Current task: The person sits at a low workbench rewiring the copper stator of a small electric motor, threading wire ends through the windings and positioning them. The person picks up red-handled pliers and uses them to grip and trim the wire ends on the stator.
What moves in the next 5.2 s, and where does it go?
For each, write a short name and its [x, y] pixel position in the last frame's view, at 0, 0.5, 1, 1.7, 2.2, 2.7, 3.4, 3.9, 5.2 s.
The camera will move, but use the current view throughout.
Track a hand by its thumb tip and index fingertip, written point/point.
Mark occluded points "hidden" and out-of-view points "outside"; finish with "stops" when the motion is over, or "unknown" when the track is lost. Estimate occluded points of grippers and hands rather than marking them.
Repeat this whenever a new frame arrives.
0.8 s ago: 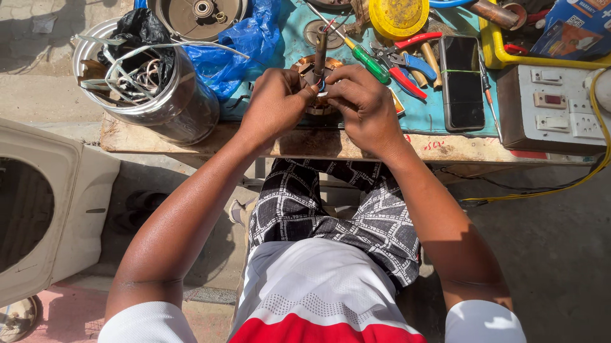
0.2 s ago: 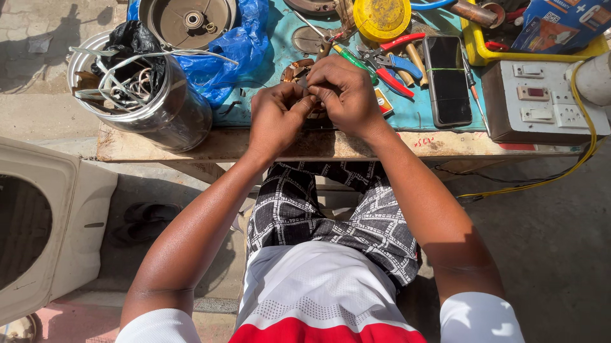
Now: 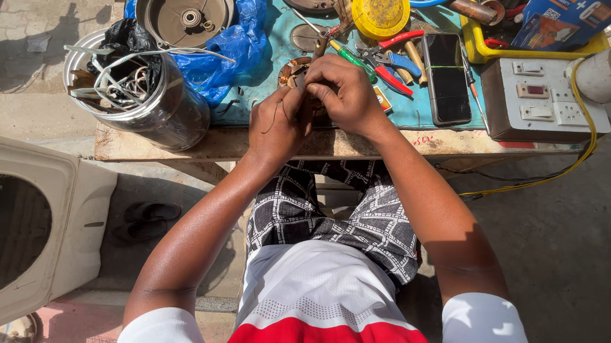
left hand: [311, 105]/[306, 92] [309, 96]/[305, 95] [309, 90]/[311, 92] [299, 98]/[289, 101] [299, 96]/[289, 104] [301, 93]/[289, 106] [301, 99]/[293, 100] [329, 98]/[331, 71] [327, 97]/[320, 89]
right hand: [309, 86]/[308, 80] [315, 93]/[310, 78] [311, 95]/[311, 71] [316, 91]/[319, 94] [318, 100]/[320, 84] [316, 77]/[314, 87] [317, 86]/[318, 92] [314, 96]/[321, 83] [320, 79]/[335, 84]

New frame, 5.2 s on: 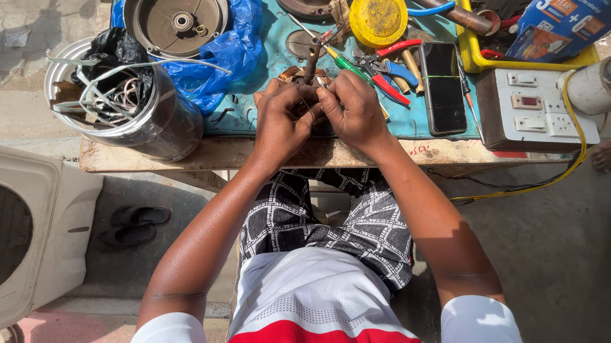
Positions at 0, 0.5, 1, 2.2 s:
red-handled cutting pliers: [382, 71] [382, 71] [385, 71] [353, 102]
left hand: [324, 108]/[318, 99] [317, 103]/[313, 100] [312, 99]/[312, 97] [311, 95]/[316, 91]
right hand: [318, 89]/[333, 95] [391, 85]/[402, 42] [398, 100]/[401, 44] [372, 120]/[356, 82]

